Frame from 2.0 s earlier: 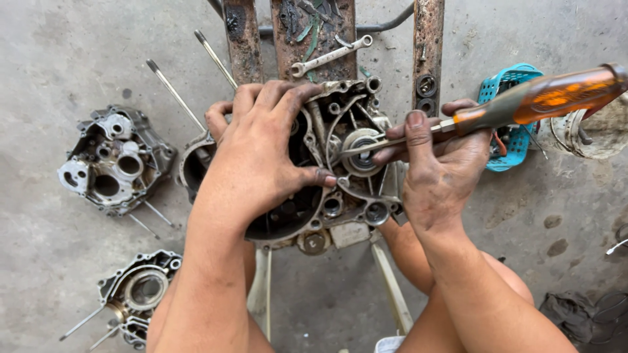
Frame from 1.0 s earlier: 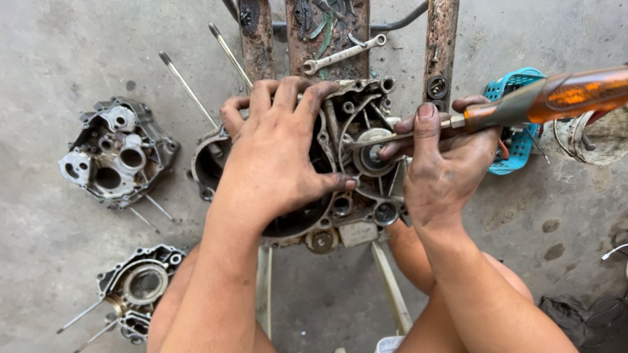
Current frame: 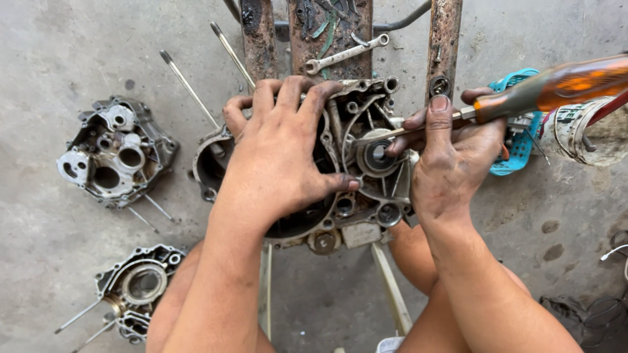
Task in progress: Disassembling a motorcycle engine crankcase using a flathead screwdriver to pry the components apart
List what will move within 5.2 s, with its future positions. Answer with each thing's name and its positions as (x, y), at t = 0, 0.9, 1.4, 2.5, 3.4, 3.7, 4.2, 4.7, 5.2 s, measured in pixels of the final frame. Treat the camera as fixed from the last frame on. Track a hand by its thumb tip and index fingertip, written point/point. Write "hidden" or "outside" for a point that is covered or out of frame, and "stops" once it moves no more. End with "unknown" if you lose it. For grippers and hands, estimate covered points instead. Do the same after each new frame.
flathead screwdriver with orange and grey handle: (491, 108) (491, 92) (483, 83) (487, 124) (490, 54) (515, 39) (507, 30) (478, 95) (507, 85)
large engine crankcase with two long studs: (310, 168) (312, 168) (311, 168) (311, 168) (315, 165) (311, 155) (308, 153) (308, 160) (309, 168)
left hand: (349, 188)/(333, 84) (351, 188)/(335, 85) (350, 189)/(334, 84) (351, 191)/(337, 85) (357, 134)/(352, 131) (327, 80)/(331, 35) (338, 75)/(332, 49) (347, 89)/(340, 66) (348, 91)/(339, 70)
right hand: (442, 102)/(469, 95) (441, 89)/(466, 81) (428, 93)/(457, 77) (436, 114)/(462, 112) (457, 58)/(468, 39) (491, 33)/(498, 23) (473, 28)/(489, 21) (433, 80)/(461, 74) (456, 85)/(486, 75)

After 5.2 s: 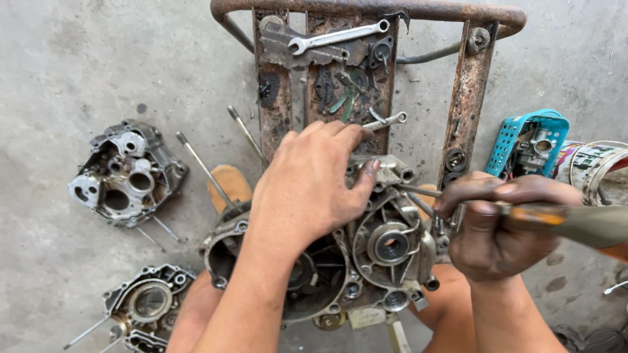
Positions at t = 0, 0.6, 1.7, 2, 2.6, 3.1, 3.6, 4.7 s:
flathead screwdriver with orange and grey handle: (535, 217) (482, 295) (507, 144) (559, 138) (488, 80) (437, 61) (400, 74) (443, 74)
left hand: (365, 168)/(356, 138) (383, 185)/(387, 161) (385, 182)/(392, 161) (375, 172)/(374, 151) (379, 168)/(377, 145) (380, 179)/(373, 174) (383, 186)/(369, 190) (389, 218)/(375, 193)
right hand: (481, 203)/(513, 193) (435, 242)/(468, 259) (443, 151)/(455, 150) (479, 137)/(503, 141) (433, 114)/(432, 113) (400, 115)/(405, 114) (387, 136)/(388, 136) (414, 125)/(411, 132)

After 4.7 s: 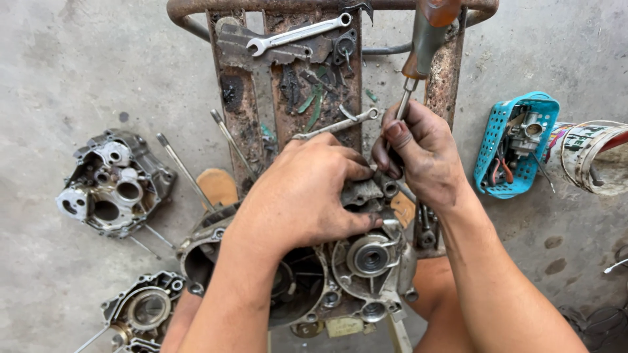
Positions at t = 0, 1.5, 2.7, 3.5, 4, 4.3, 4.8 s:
flathead screwdriver with orange and grey handle: (416, 69) (534, 69) (488, 90) (479, 105) (482, 135) (479, 117) (480, 100)
large engine crankcase with two long studs: (300, 253) (300, 246) (300, 239) (300, 240) stops
left hand: (367, 223)/(353, 197) (329, 144)/(328, 97) (326, 162)/(328, 134) (329, 145)/(322, 131) (336, 147)/(322, 137) (336, 152)/(325, 139) (356, 165)/(339, 138)
right hand: (389, 125)/(389, 131) (460, 99)/(449, 94) (403, 136)/(402, 128) (394, 133)/(394, 136) (391, 157)/(402, 158) (396, 152)/(408, 150) (406, 147)/(416, 142)

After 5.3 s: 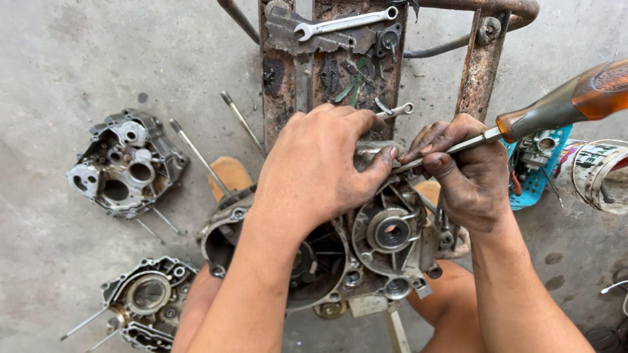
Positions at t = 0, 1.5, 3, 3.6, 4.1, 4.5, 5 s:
flathead screwdriver with orange and grey handle: (514, 126) (508, 128) (551, 108) (491, 140) (493, 119) (512, 99) (560, 124)
left hand: (382, 157)/(363, 129) (346, 130)/(347, 108) (370, 121)/(338, 79) (358, 161)/(365, 123) (362, 168)/(364, 130) (365, 168)/(371, 136) (367, 136)/(389, 113)
right hand: (425, 162)/(442, 155) (422, 152)/(422, 156) (474, 111)/(462, 112) (410, 146)/(411, 153) (417, 142)/(411, 156) (445, 138)/(436, 143) (482, 123)/(464, 120)

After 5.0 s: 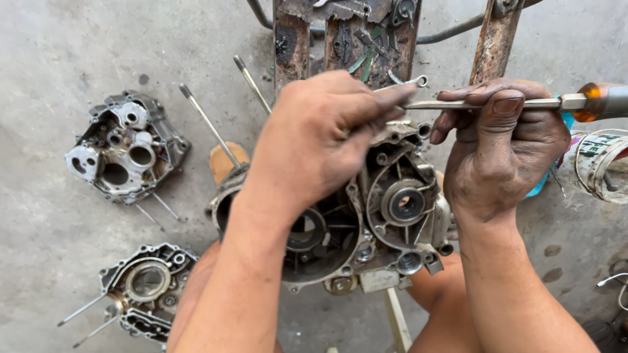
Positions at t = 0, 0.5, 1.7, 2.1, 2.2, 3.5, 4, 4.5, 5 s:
flathead screwdriver with orange and grey handle: (589, 102) (490, 114) (510, 107) (524, 64) (527, 63) (521, 79) (537, 72) (548, 63) (527, 116)
left hand: (386, 116)/(412, 90) (378, 131)/(380, 90) (360, 105)/(367, 64) (383, 143)/(394, 123) (384, 148)/(394, 127) (358, 109)/(357, 91) (409, 157)/(412, 112) (358, 114)/(354, 96) (375, 102)/(339, 112)
right hand: (509, 101)/(485, 102) (420, 129)/(414, 142) (425, 122)/(418, 136) (456, 103)/(439, 118) (459, 102)/(440, 118) (455, 118)/(446, 125) (478, 97)/(449, 106) (482, 105)/(463, 110) (444, 130)/(439, 133)

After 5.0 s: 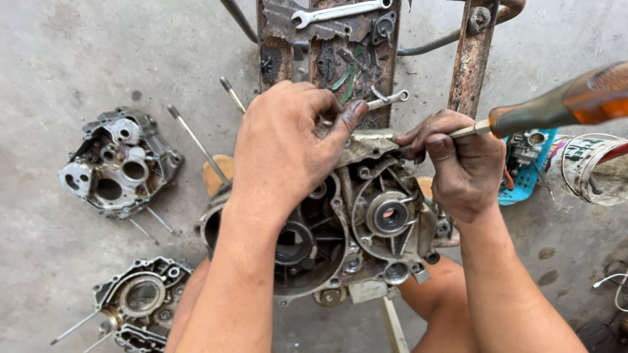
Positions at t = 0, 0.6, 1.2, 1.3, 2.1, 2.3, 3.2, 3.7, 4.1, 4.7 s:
flathead screwdriver with orange and grey handle: (506, 121) (502, 91) (518, 94) (517, 98) (527, 89) (521, 75) (496, 121) (498, 99) (498, 89) (531, 91)
left hand: (359, 112)/(327, 123) (358, 125)/(348, 115) (370, 138)/(381, 113) (368, 137)/(379, 114) (345, 126)/(353, 100) (333, 120)/(345, 87) (346, 128)/(339, 115) (348, 120)/(340, 111) (370, 123)/(367, 111) (379, 140)/(372, 132)
right hand: (429, 137)/(425, 139) (453, 121)/(440, 133) (455, 107)/(437, 109) (454, 111)/(436, 110) (471, 110)/(454, 108) (464, 108)/(450, 110) (425, 147)/(423, 145) (440, 122)/(429, 127) (442, 121)/(427, 125) (467, 105)/(455, 103)

